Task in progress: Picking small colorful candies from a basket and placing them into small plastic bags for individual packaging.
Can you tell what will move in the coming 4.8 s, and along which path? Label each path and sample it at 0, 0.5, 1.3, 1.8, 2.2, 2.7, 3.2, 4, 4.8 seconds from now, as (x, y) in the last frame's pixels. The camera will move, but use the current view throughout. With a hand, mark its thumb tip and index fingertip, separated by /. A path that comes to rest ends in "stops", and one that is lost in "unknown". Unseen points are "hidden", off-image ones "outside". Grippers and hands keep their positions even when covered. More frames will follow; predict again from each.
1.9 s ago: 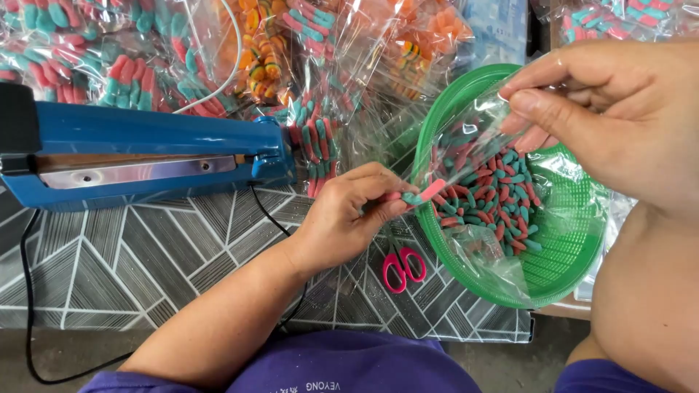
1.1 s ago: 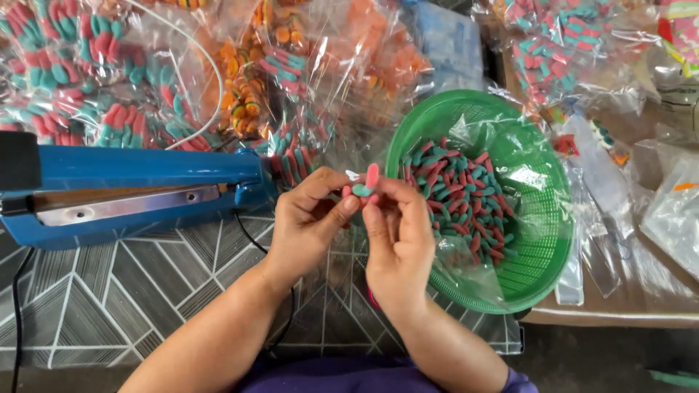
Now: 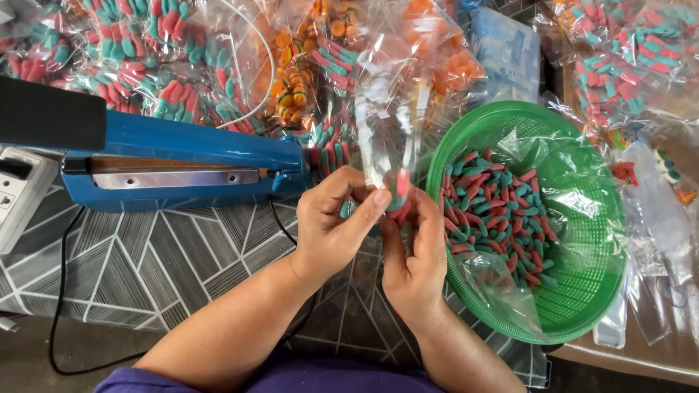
clear plastic bag with pink and teal candies: (390, 158) (364, 166) (342, 202) (327, 187) (338, 189) (352, 198) (332, 203) (347, 215) (356, 228)
left hand: (383, 190)/(380, 196) (366, 166)/(291, 93) (277, 171)/(259, 117) (364, 240)/(361, 245) (361, 225)/(359, 206) (360, 238)/(350, 183) (360, 222)/(357, 213) (350, 217)/(346, 208) (354, 234)/(350, 222)
right hand: (389, 217)/(408, 186) (379, 223)/(374, 213) (370, 230)/(371, 212) (365, 225)/(375, 208) (369, 223)/(379, 208) (374, 217)/(381, 208) (383, 222)/(381, 217) (355, 239)/(382, 199) (361, 241)/(381, 207)

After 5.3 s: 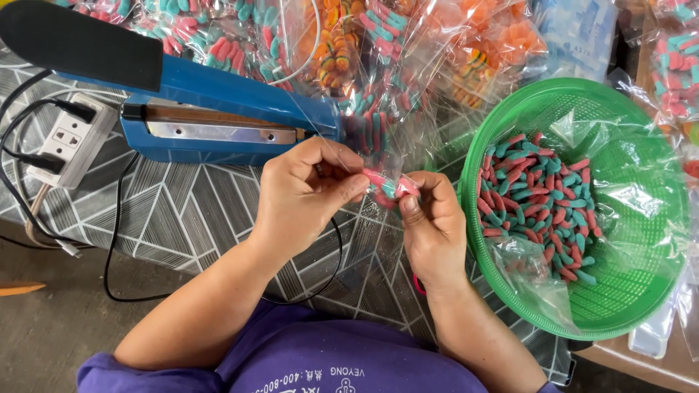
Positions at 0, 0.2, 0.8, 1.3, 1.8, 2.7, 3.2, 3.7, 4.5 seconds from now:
clear plastic bag with pink and teal candies: (386, 182) (376, 178) (381, 141) (388, 155) (389, 156) (381, 187) (561, 93) outside (501, 123)
left hand: (368, 178)/(362, 164) (366, 178)/(364, 181) (366, 157)/(361, 163) (381, 168)/(376, 127) (401, 166)/(403, 165) (357, 200)/(361, 192) (545, 77)/(577, 22) outside (477, 122)/(512, 84)
right hand: (400, 194)/(400, 185) (411, 189)/(408, 183) (376, 209)/(379, 196) (377, 209)/(385, 197) (381, 207)/(391, 188) (386, 206)/(404, 160) (361, 229)/(349, 222) (398, 217)/(393, 200) (391, 201)/(395, 177)

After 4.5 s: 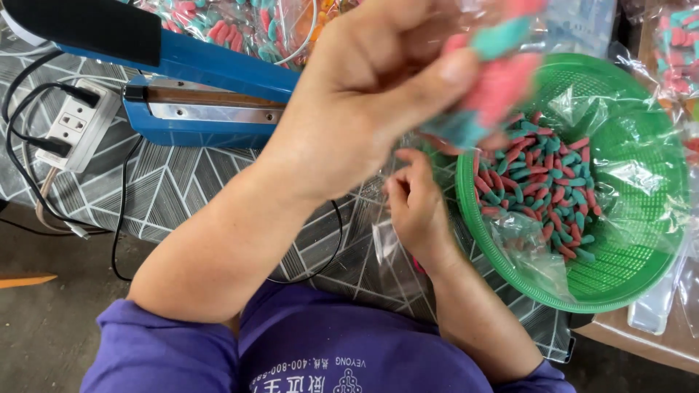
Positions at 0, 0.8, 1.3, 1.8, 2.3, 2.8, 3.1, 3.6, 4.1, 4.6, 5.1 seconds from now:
clear plastic bag with pink and teal candies: (494, 71) (423, 144) (463, 190) (460, 210) (471, 199) (472, 197) (477, 175) (427, 161) (406, 162) (424, 143) (419, 157)
left hand: (469, 70)/(504, 33) (392, 151)/(413, 136) (389, 178)/(431, 174) (397, 229)/(385, 212) (405, 237)/(429, 204) (415, 233)/(407, 215) (423, 237)/(439, 196) (416, 214)/(393, 199) (412, 223)/(428, 213) (426, 212)/(417, 198) (403, 203)/(415, 191)
right hand: (393, 180)/(397, 156) (517, 176)/(546, 158) (576, 174)/(589, 177) (598, 179)/(604, 205) (598, 158)/(602, 187) (595, 131)/(611, 158) (556, 88)/(589, 120) (437, 51)/(480, 74) (383, 58)/(425, 66) (433, 40)/(439, 53) (444, 51)/(452, 51)

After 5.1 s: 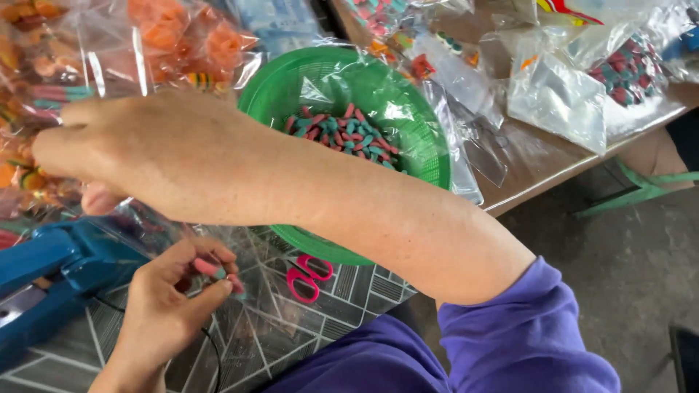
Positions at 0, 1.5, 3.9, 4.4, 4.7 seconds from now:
clear plastic bag with pink and teal candies: (191, 249) (182, 198) (215, 167) (163, 181) (153, 184)
left hand: (230, 280)/(231, 262) (207, 263)/(205, 265) (159, 257)/(151, 241) (139, 259)/(134, 256) (120, 267)/(105, 259)
right hand: (106, 165)/(97, 172) (163, 74)/(198, 90) (253, 22)/(293, 67) unknown

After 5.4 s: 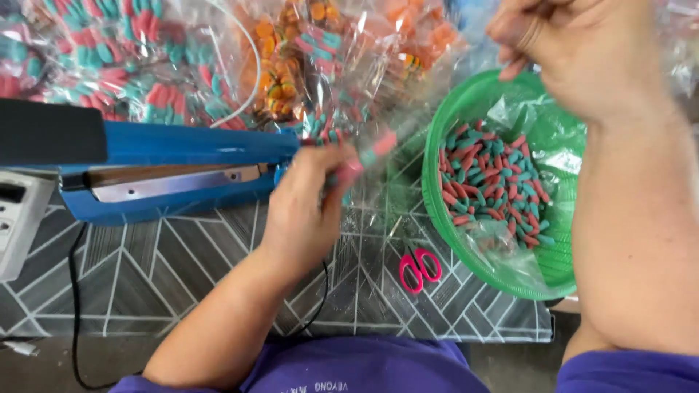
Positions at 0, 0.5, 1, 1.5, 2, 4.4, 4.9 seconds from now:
clear plastic bag with pink and teal candies: (402, 120) (418, 137) (407, 155) (402, 155) (402, 152) (409, 145) (409, 140)
left hand: (344, 176)/(348, 154) (373, 204)/(378, 190) (363, 199)/(357, 196) (368, 201)/(371, 197) (367, 204)/(370, 202) (375, 190)/(377, 176) (376, 206)/(376, 179)
right hand: (486, 20)/(502, 27) (463, 32)/(472, 35) (449, 57)/(457, 61) (444, 55)/(445, 57) (433, 52)/(442, 66) (469, 61)/(480, 75) (464, 39)/(505, 101)

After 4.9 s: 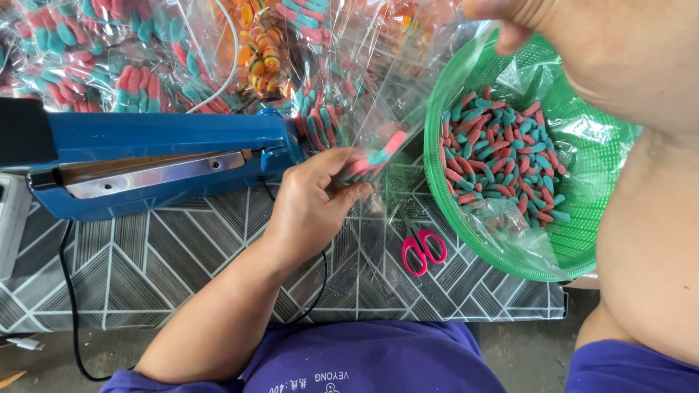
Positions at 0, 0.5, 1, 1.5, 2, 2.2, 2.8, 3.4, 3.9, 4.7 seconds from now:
clear plastic bag with pink and teal candies: (404, 115) (384, 135) (432, 180) (550, 142) (694, 97) outside (602, 153) (390, 234) (356, 226) (380, 253)
pink-handled scissors: (421, 245) (421, 245) (421, 245) (421, 245) (421, 245) (421, 245) (421, 245) (421, 245) (418, 251) (443, 301)
left hand: (372, 189)/(371, 159) (384, 191)/(376, 181) (374, 195)/(352, 144) (596, 100)/(679, 85) outside outside (627, 127)/(644, 102) (390, 300)/(391, 272) (350, 283)/(349, 260) (366, 303)/(369, 279)
right hand: outside/(516, 63) (388, 10)/outside (589, 149)/(593, 154) (625, 231)/(636, 210) (609, 228)/(618, 199) (613, 215)/(622, 172) (651, 198)/(656, 205) (500, 286)/(488, 270) (418, 262)/(428, 234) (418, 338)/(411, 278)

